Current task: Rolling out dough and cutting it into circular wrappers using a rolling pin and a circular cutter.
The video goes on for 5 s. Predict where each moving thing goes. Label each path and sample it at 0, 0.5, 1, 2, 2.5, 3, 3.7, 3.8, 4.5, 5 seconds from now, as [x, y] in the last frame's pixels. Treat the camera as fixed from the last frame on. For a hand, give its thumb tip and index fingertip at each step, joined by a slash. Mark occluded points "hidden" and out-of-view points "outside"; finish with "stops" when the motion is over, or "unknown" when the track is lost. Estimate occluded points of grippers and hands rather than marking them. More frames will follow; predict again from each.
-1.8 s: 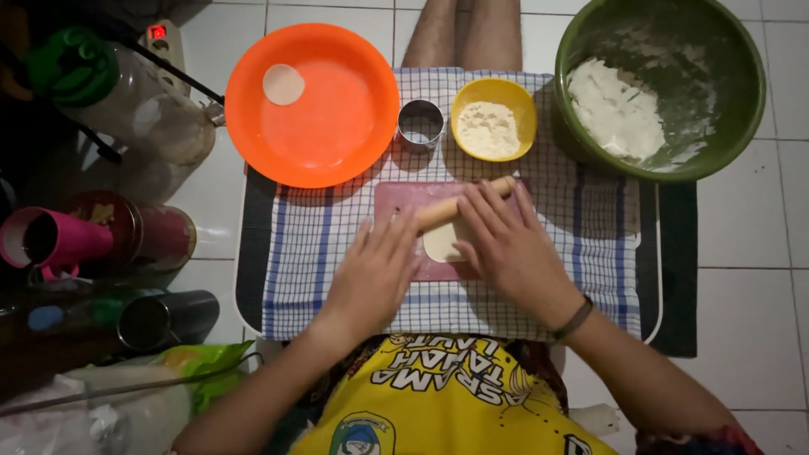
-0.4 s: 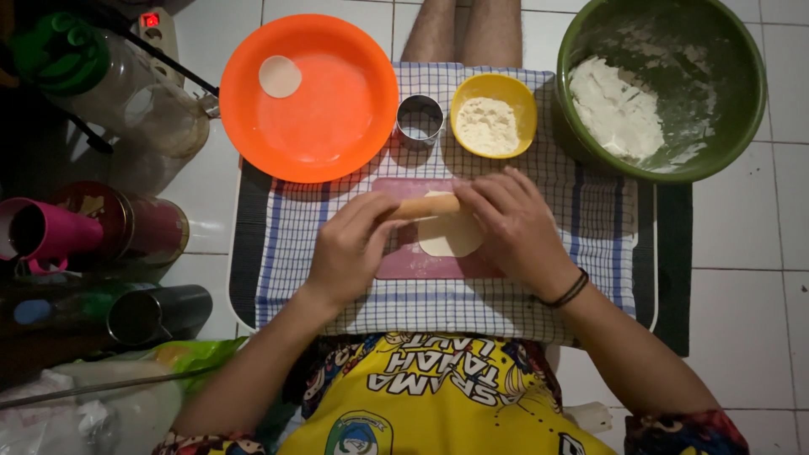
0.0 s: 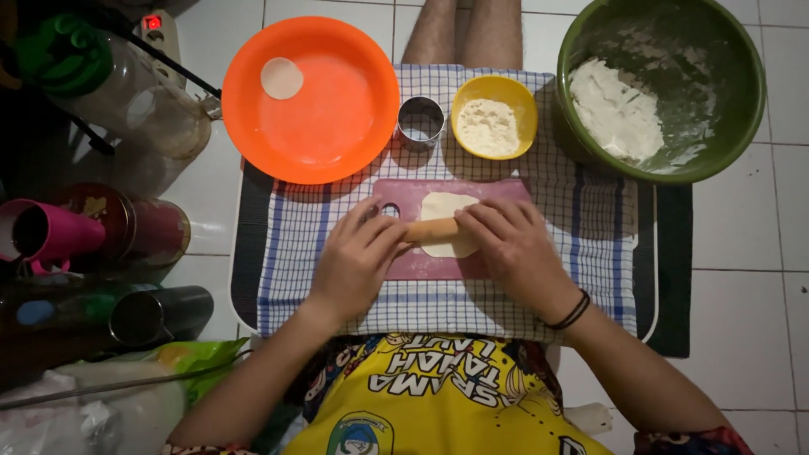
wooden rolling pin: [447, 227] [457, 212] [461, 223] [447, 223] [453, 223] [452, 224] [449, 237] [458, 241] [575, 197] [588, 200]
left hand: [410, 240]/[411, 223] [417, 241]/[413, 206] [429, 273]/[420, 224] [413, 246]/[407, 221] [427, 223]/[430, 192] [429, 221]/[432, 188] [424, 213]/[431, 181] [424, 212]/[430, 180] [440, 217]/[442, 171] [444, 212]/[446, 196]
right hand: [477, 235]/[453, 215] [449, 236]/[448, 194] [447, 272]/[456, 212] [466, 230]/[449, 212] [472, 225]/[454, 214] [473, 223]/[453, 213] [470, 239]/[461, 223] [482, 244]/[474, 226] [577, 224]/[597, 215] [528, 220]/[532, 196]

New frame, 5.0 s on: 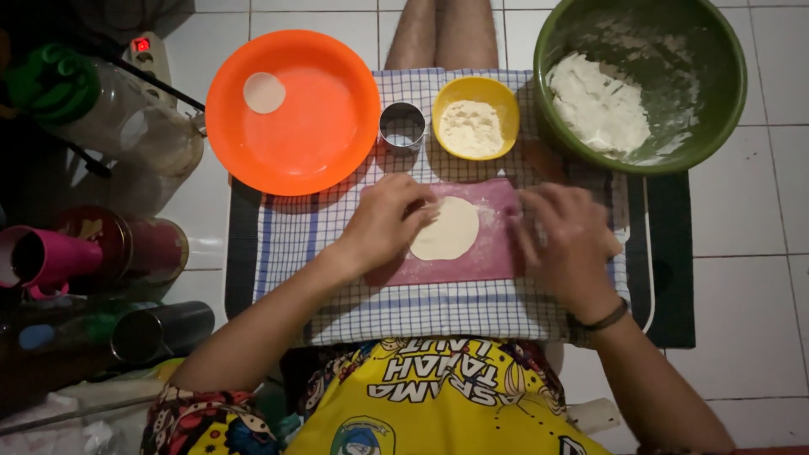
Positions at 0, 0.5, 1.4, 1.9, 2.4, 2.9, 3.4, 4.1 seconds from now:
left hand: [432, 218]/[434, 203] [433, 212]/[443, 204] [430, 204]/[437, 185] [434, 208]/[440, 188] [434, 207]/[440, 192] [433, 209]/[438, 195] [432, 207]/[441, 193] [441, 211]/[436, 207]
right hand: [516, 221]/[518, 197] [466, 227]/[460, 220] [470, 214]/[472, 208] [469, 199]/[471, 194] stops

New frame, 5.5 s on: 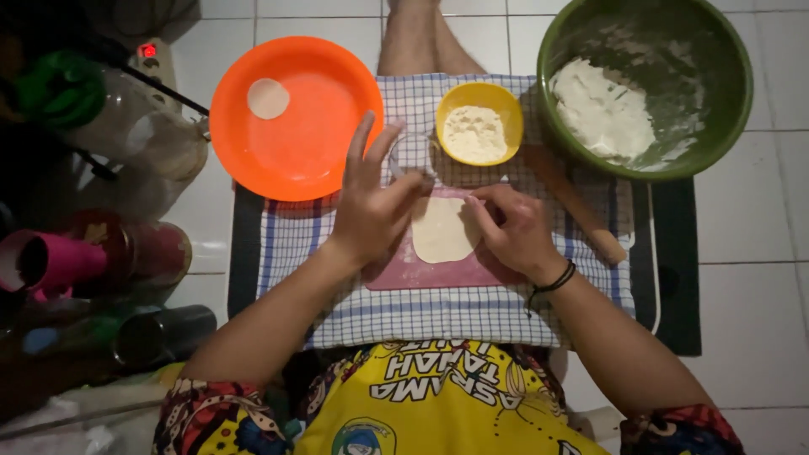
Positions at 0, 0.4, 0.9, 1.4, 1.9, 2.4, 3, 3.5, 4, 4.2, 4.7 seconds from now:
round metal cutter: [411, 158] [431, 210] [440, 220] [444, 219] [452, 217] [447, 221] [436, 224] stops
left hand: [431, 183]/[420, 181] [448, 232]/[446, 198] [447, 256]/[438, 171] [447, 257]/[437, 165] [399, 171]/[426, 161] [397, 169]/[425, 164] [400, 171]/[428, 172] [406, 176]/[430, 176] [428, 203]/[435, 187] [430, 209]/[437, 188] [429, 243]/[437, 193]
right hand: [469, 202]/[468, 195] [452, 229]/[453, 182] [449, 244]/[447, 200] [447, 252]/[452, 186] [442, 248]/[453, 187] [444, 249]/[447, 188] [444, 252]/[436, 196] [439, 252]/[436, 193] stops

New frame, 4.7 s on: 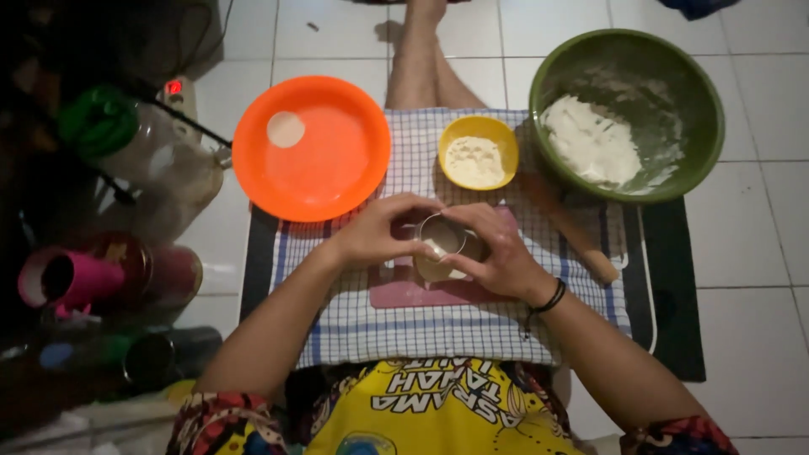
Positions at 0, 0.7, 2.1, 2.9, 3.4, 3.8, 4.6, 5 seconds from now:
right hand: [440, 262]/[442, 211] [443, 261]/[444, 211] [446, 263]/[444, 211] [450, 263]/[445, 210] [443, 268]/[449, 207] [447, 259]/[456, 201] [443, 261]/[458, 194] [469, 228]/[472, 183]

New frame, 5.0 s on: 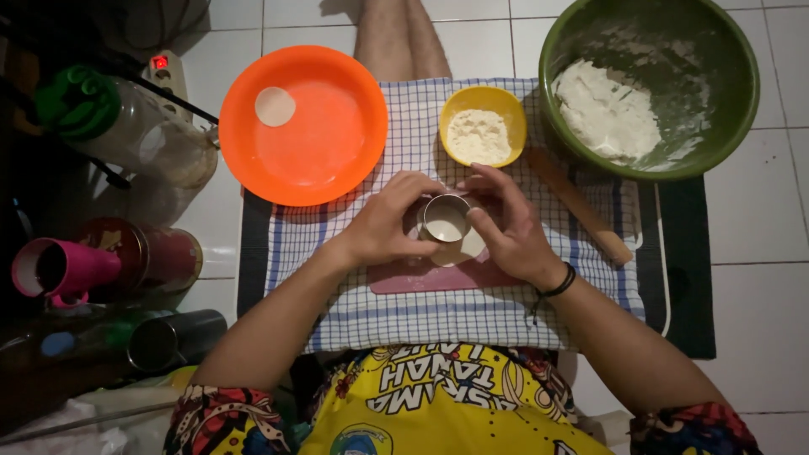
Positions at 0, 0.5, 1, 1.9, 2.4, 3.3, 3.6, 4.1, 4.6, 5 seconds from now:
round metal cutter: [446, 220] [429, 180] [419, 160] [412, 149] stops
left hand: [441, 250]/[446, 192] [434, 214]/[424, 160] [427, 183]/[407, 170] [419, 171]/[408, 157] [440, 226]/[447, 209] [445, 235]/[452, 203] [442, 221]/[449, 194] [440, 228]/[442, 214] [449, 237]/[451, 200] [449, 231]/[449, 202]
right hand: [470, 214]/[472, 166] [477, 202]/[471, 165] [474, 209]/[465, 174] [469, 211]/[458, 182] [468, 212]/[469, 199] [467, 219]/[468, 206] [465, 218]/[468, 213] stops

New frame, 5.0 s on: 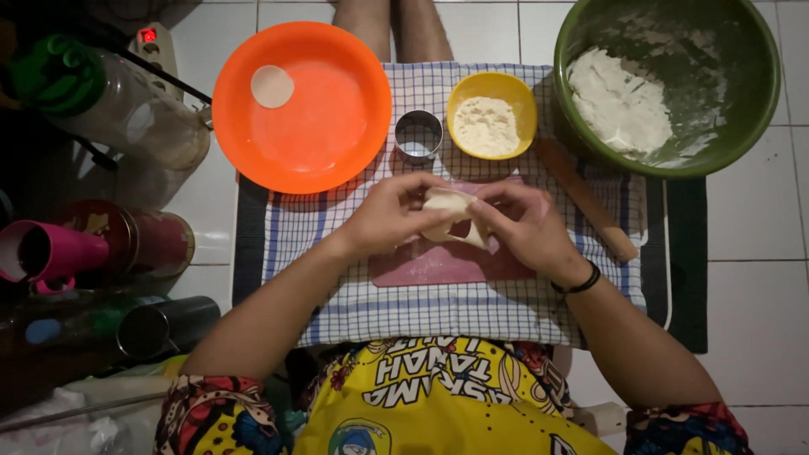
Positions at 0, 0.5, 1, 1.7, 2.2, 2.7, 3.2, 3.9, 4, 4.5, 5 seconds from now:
flat sheet of dough: [455, 219] [465, 228] [474, 226] [471, 232] [465, 242] [468, 240] [441, 244] [431, 239] [435, 239] [466, 238] [466, 238]
round dough wrapper: [442, 215] [441, 212] [441, 215] [442, 224] [443, 235] [444, 239] [458, 226] [464, 225] [468, 225] [459, 218] [366, 159]
left hand: [452, 220]/[452, 191] [450, 211]/[447, 190] [451, 219]/[449, 195] [453, 228]/[461, 194] [456, 241]/[475, 176] [455, 247]/[477, 183] [444, 211]/[459, 173] [437, 196]/[451, 170] [449, 217]/[457, 182] [464, 237]/[461, 186] [367, 168]/[365, 163]
right hand: [467, 211]/[468, 203] [469, 208]/[468, 203] [471, 209]/[471, 206] [468, 208]/[466, 210] [459, 223]/[457, 226] [463, 213]/[461, 218] [473, 222]/[465, 212] [477, 211]/[473, 205] [483, 208]/[477, 204] [470, 202]/[461, 193] [380, 153]/[375, 148]

